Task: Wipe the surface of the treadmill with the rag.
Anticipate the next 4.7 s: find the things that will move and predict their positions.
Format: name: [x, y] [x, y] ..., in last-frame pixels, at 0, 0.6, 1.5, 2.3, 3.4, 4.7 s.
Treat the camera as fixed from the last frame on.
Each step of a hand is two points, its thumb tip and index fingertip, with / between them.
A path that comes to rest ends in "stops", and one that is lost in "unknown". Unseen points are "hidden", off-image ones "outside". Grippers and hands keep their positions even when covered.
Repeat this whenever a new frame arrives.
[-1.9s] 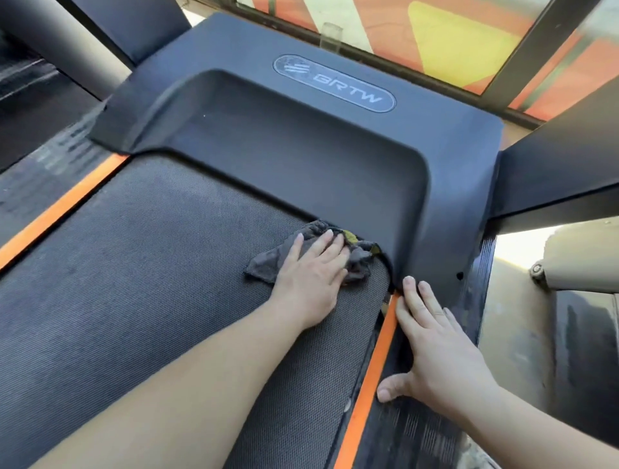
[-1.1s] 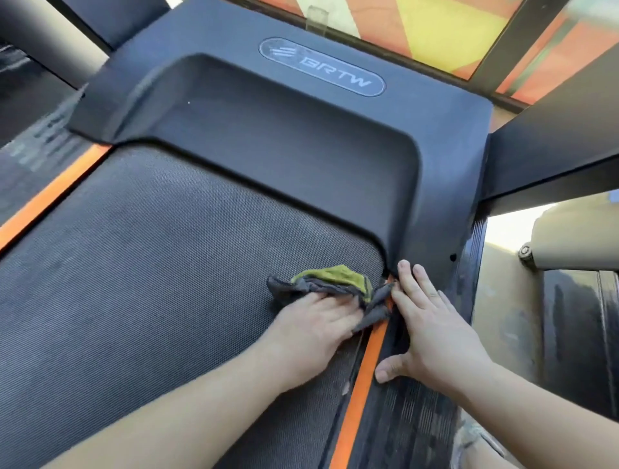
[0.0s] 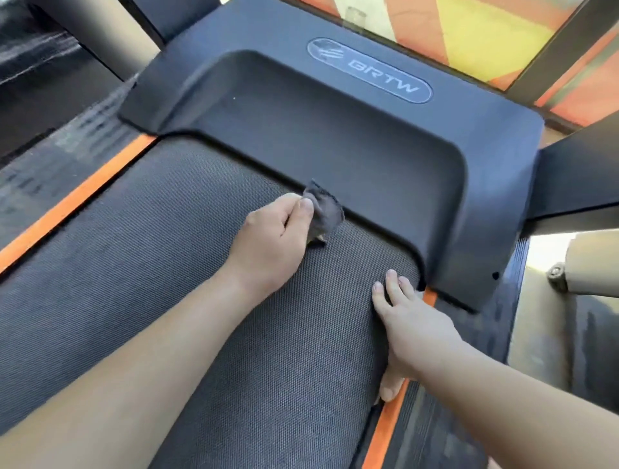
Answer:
gray and yellow-green rag: [317, 215] [296, 238] [302, 248] [328, 263] [357, 368] [336, 377]
left hand: [306, 200]/[303, 231] [305, 255]/[289, 220] [343, 276]/[341, 249] [330, 301]/[323, 272] [347, 443]/[352, 402] [339, 440]/[354, 414]
right hand: [379, 371]/[372, 271] [409, 409]/[374, 274] [411, 405]/[389, 285] [419, 408]/[417, 280] outside/[439, 333] outside/[433, 347]

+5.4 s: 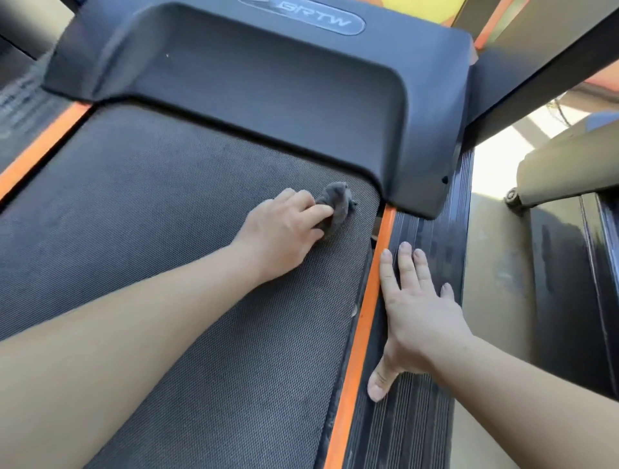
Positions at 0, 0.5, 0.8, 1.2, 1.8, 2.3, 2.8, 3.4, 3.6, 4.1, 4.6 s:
gray and yellow-green rag: [331, 210] [326, 204] [334, 241] [328, 236] [322, 231] [335, 270] [338, 310] [334, 394] [327, 373] [292, 350] [297, 343]
left hand: [324, 231]/[329, 210] [335, 218]/[318, 204] [335, 253]/[317, 249] [329, 244]/[323, 226] [320, 229]/[306, 232] [335, 283]/[322, 287] [330, 318]/[318, 323] [334, 412]/[322, 395] [333, 389]/[309, 380] [294, 379]/[290, 333] [276, 311]/[267, 312]
right hand: [364, 402]/[389, 245] [362, 402]/[389, 244] [362, 400]/[389, 244] [361, 403]/[391, 244] [357, 405]/[389, 245] [358, 404]/[391, 244] [360, 406]/[389, 245] [361, 389]/[372, 271] [349, 372]/[330, 369] [336, 298]/[327, 314] [325, 280]/[316, 291]

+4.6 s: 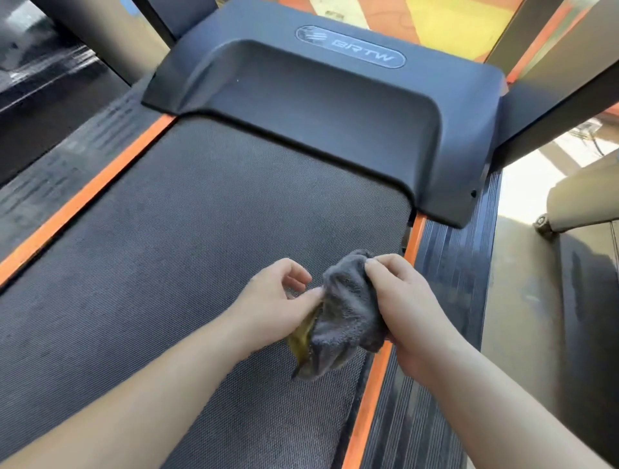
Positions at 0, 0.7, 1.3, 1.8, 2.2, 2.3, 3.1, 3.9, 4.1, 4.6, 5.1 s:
gray and yellow-green rag: [339, 312] [352, 297] [323, 298] [331, 277] [357, 231] [355, 209] [382, 209] [355, 244] [346, 333] [346, 320] [351, 313]
left hand: [322, 285]/[314, 287] [345, 288]/[343, 281] [305, 230]/[308, 222] [337, 309]/[350, 272] [352, 247]/[363, 224] [352, 217]/[350, 193] [387, 230]/[377, 216] [370, 254]/[372, 246] [350, 367]/[351, 363] [352, 351]/[368, 336] [345, 354]/[361, 321]
right hand: [366, 262]/[358, 269] [374, 259]/[369, 271] [416, 219]/[417, 221] [396, 303]/[408, 273] [397, 304]/[412, 274] [397, 305]/[412, 275] [400, 305]/[414, 274] [400, 305]/[415, 275] [401, 304]/[414, 274] [401, 302]/[412, 273] [386, 321]/[406, 280]

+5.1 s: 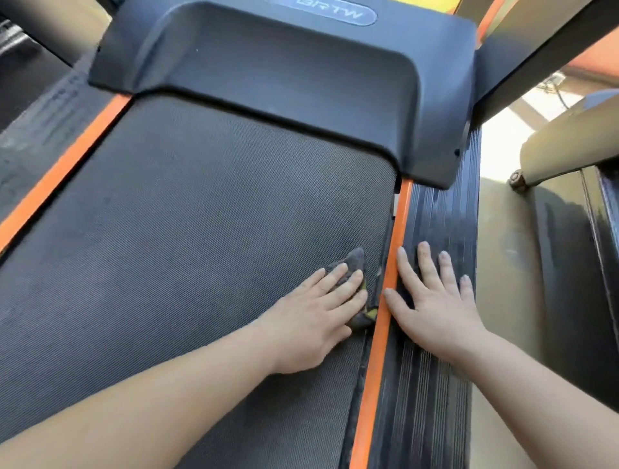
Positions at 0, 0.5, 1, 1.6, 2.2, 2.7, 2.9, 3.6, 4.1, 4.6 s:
gray and yellow-green rag: [348, 285] [357, 273] [347, 261] [346, 307] [324, 350] [328, 395] [332, 298] [331, 392] [320, 334] [279, 298]
left hand: [347, 327]/[359, 292] [342, 277]/[354, 270] [360, 274]/[355, 258] [365, 313]/[359, 319] [356, 361]/[348, 350] [358, 420]/[358, 418] [335, 312]/[339, 304] [326, 360]/[319, 362] [272, 266]/[269, 273] [213, 243]/[210, 240]
right hand: [384, 289]/[399, 246] [384, 292]/[405, 252] [382, 292]/[403, 254] [382, 293]/[401, 253] [383, 293]/[401, 254] [383, 293]/[398, 255] [384, 293]/[399, 255] [337, 330]/[340, 319] [315, 292]/[329, 305] [294, 258]/[302, 270]

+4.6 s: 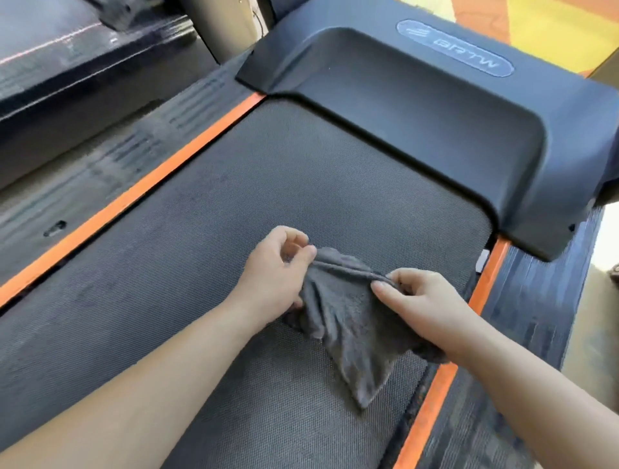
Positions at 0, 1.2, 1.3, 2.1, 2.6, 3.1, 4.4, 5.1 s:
gray and yellow-green rag: [353, 314] [360, 195] [374, 203] [231, 239] [220, 234] [187, 234] [210, 180] [175, 221]
left hand: [311, 245]/[308, 241] [199, 291]/[154, 236] [193, 292]/[146, 246] [193, 327]/[152, 249] [173, 327]/[111, 261] [167, 344]/[115, 265] stops
right hand: [377, 281]/[381, 295] [326, 197]/[360, 172] [342, 195]/[369, 182] [213, 274]/[196, 249] [186, 263]/[183, 237] [145, 255]/[148, 224] [207, 194]/[203, 173] [162, 248]/[161, 219]

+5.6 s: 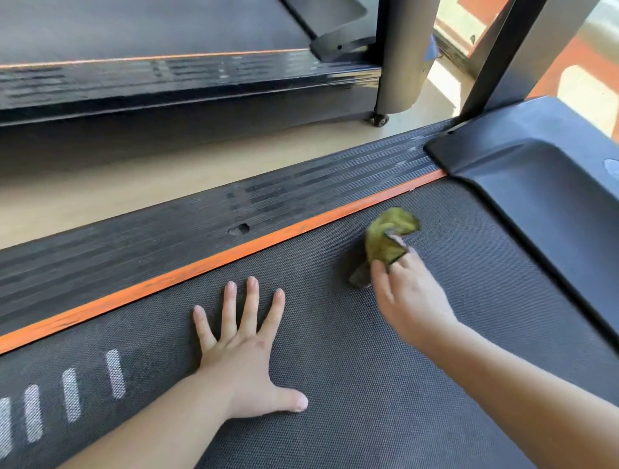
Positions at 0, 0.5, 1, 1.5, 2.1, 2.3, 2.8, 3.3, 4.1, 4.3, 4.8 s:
gray and yellow-green rag: [385, 244] [304, 275] [352, 284] [370, 251] [311, 346] [326, 373] [315, 386] [291, 365] [342, 342] [324, 286] [341, 342]
left hand: [309, 408]/[281, 290] [308, 409]/[282, 300] [308, 409]/[279, 291] [308, 407]/[279, 290] [291, 356]/[296, 335] [318, 354]/[311, 360] [262, 324]/[269, 315] [340, 394]/[329, 334] [369, 378]/[383, 334] [336, 288]/[334, 249] [340, 371]/[350, 327]
right hand: [377, 262]/[378, 251] [298, 308]/[309, 254] [352, 316]/[350, 282] [352, 258]/[364, 234] [330, 347]/[321, 333] [329, 350]/[339, 310] [337, 363]/[352, 350] [353, 376]/[382, 289] [365, 409]/[386, 290] stops

